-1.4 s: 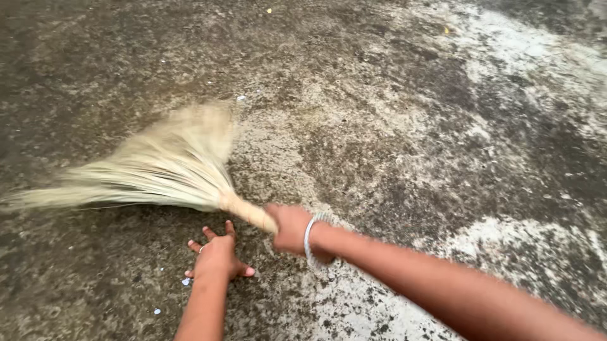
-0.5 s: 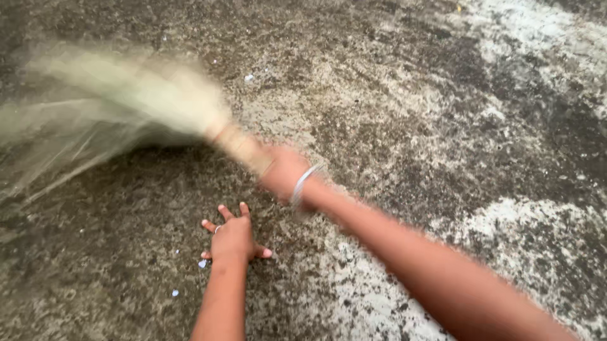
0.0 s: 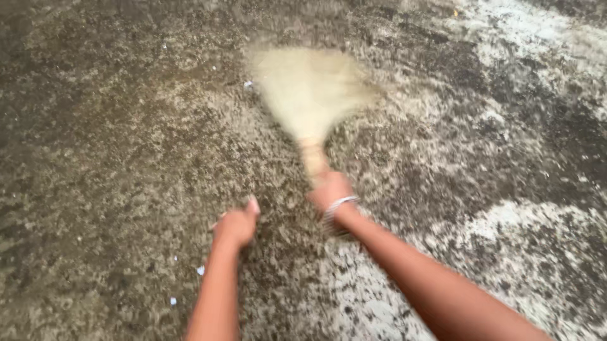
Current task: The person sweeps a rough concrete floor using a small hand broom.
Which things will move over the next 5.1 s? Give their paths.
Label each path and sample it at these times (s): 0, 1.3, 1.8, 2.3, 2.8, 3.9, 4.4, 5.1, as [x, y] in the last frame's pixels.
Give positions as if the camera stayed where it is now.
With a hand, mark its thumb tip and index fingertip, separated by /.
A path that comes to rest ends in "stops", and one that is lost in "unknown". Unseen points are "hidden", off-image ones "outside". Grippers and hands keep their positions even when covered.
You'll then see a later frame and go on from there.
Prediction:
straw hand broom: [308, 106] [387, 146] [261, 74] [157, 151] [367, 95] [105, 168] [347, 156] [422, 190]
left hand: [259, 207]/[244, 207] [335, 201]/[337, 196] [288, 173]/[289, 169] [225, 196]/[237, 189] [322, 143]/[330, 146] [188, 181]/[207, 182] [306, 227]/[309, 229] [360, 238]/[360, 239]
right hand: [319, 179]/[320, 174] [323, 203]/[326, 208] [282, 183]/[282, 181] [219, 208]/[218, 198] [323, 145]/[328, 148] [198, 216]/[190, 203] [288, 230]/[295, 228] [338, 235]/[356, 233]

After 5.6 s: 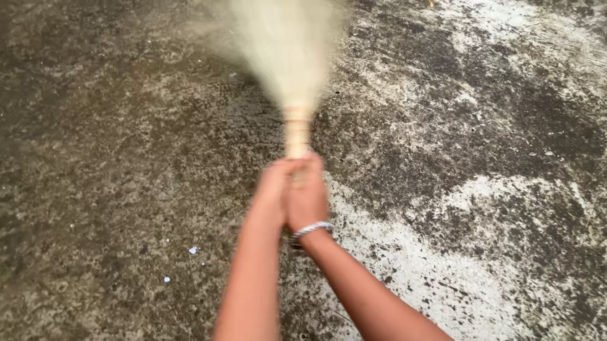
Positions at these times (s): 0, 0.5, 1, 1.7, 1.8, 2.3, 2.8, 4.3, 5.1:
straw hand broom: [294, 66] [215, 134] [386, 155] [393, 137] [339, 121] [367, 77] [204, 113] [186, 124] [162, 133]
left hand: [298, 162]/[304, 162] [243, 191]/[251, 188] [330, 204]/[333, 200] [338, 194]/[343, 190] [309, 193]/[314, 192] [332, 174]/[333, 161] [263, 167]/[266, 170] [230, 170]/[230, 163] [262, 209]/[249, 195]
right hand: [291, 175]/[302, 158] [242, 206]/[245, 204] [313, 199]/[328, 197] [325, 186]/[339, 187] [299, 193]/[308, 194] [321, 173]/[335, 161] [260, 169]/[257, 157] [235, 177]/[230, 162] [265, 183]/[250, 158]

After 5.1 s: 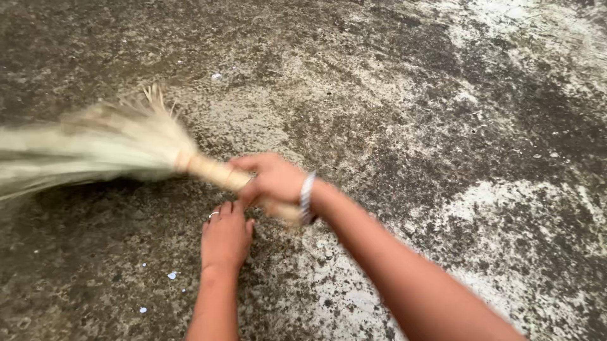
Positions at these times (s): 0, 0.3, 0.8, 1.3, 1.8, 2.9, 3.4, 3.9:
straw hand broom: [133, 150] [353, 30] [118, 151] [285, 92] [282, 34] [226, 115] [376, 116] [212, 88]
left hand: [252, 222]/[238, 208] [258, 233]/[244, 220] [255, 235]/[246, 219] [253, 235]/[244, 226] [253, 235]/[243, 219] [237, 185]/[247, 191] [321, 184]/[326, 192] [256, 174]/[266, 172]
right hand: [250, 199]/[234, 171] [343, 99]/[341, 86] [207, 176]/[207, 174] [286, 161]/[289, 157] [305, 91]/[303, 88] [228, 206]/[232, 200] [302, 195]/[318, 184] [257, 194]/[260, 170]

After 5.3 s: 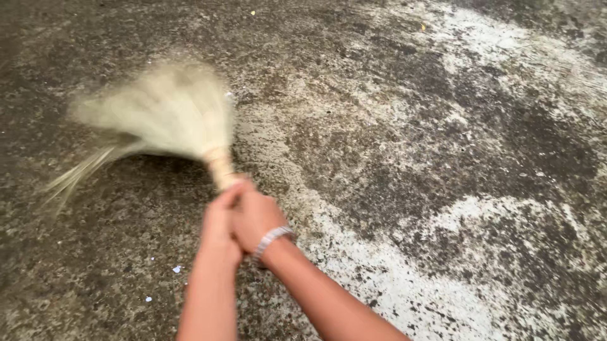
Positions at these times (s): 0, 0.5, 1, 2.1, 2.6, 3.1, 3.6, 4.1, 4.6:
straw hand broom: [188, 128] [202, 158] [357, 148] [160, 160] [295, 119] [319, 54] [152, 160] [357, 87] [217, 78]
left hand: [238, 187]/[250, 188] [225, 241]/[236, 241] [299, 219]/[307, 216] [227, 202]/[229, 195] [284, 186]/[286, 182] [262, 166]/[266, 171] [250, 227]/[245, 203] [258, 217]/[247, 188] [252, 206]/[244, 184]
right hand: [234, 206]/[238, 194] [218, 253]/[225, 246] [290, 215]/[307, 201] [229, 218]/[222, 188] [276, 191]/[275, 193] [305, 138]/[313, 127] [219, 212]/[213, 201] [327, 131]/[328, 128] [269, 131]/[269, 116]

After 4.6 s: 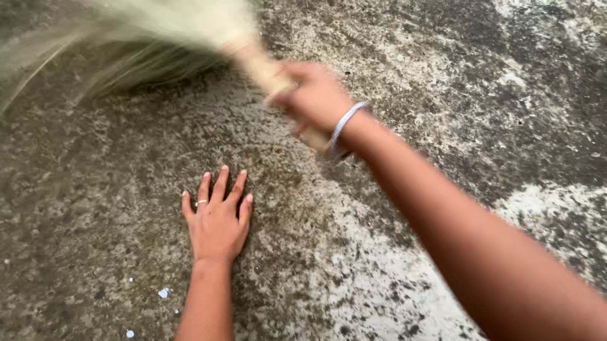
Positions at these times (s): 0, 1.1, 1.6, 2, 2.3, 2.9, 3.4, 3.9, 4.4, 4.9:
straw hand broom: [194, 27] [291, 14] outside [176, 43] outside [24, 134] [401, 80] [279, 73] [62, 180] [334, 183]
left hand: [254, 196]/[242, 168] [257, 196]/[234, 145] [258, 193]/[238, 135] [261, 192]/[250, 138] [260, 189]/[243, 125] [254, 184]/[243, 145] [256, 187]/[254, 201] [297, 195]/[295, 194] [154, 238]/[164, 244] [262, 263]/[260, 262]
right hand: [273, 105]/[271, 81] [287, 100]/[290, 92] [282, 8]/[286, 1] [243, 114]/[229, 99] [286, 2]/outside [154, 177]/[140, 163] [359, 161]/[358, 154] [262, 227]/[267, 214] [135, 299]/[139, 273] [242, 262]/[251, 204]

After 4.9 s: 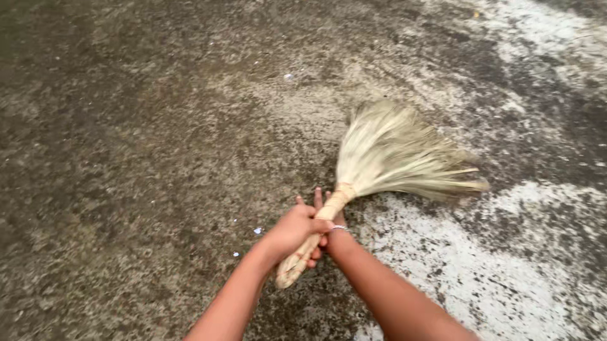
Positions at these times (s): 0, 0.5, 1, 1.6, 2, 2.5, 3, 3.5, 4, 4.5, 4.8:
straw hand broom: [377, 166] [180, 129] [170, 153] [220, 162] [200, 133] [162, 158] [272, 116] [353, 149] [420, 98] [277, 140] [499, 117]
left hand: [322, 221]/[319, 224] [216, 202]/[217, 203] [184, 231]/[182, 222] [216, 250]/[216, 247] [233, 213]/[231, 215] [187, 242]/[184, 238] [259, 201]/[259, 199] [245, 243]/[239, 208] [286, 221]/[268, 175] [279, 223]/[261, 187] [278, 223]/[258, 186]
right hand: [295, 235]/[303, 191] [298, 250]/[284, 190] [300, 250]/[278, 193] [301, 250]/[280, 193] [284, 244]/[280, 192] [264, 254]/[281, 191] [266, 191]/[263, 194] [322, 224]/[330, 224] [393, 169]/[402, 176] [312, 215]/[317, 212] [442, 181]/[442, 182]

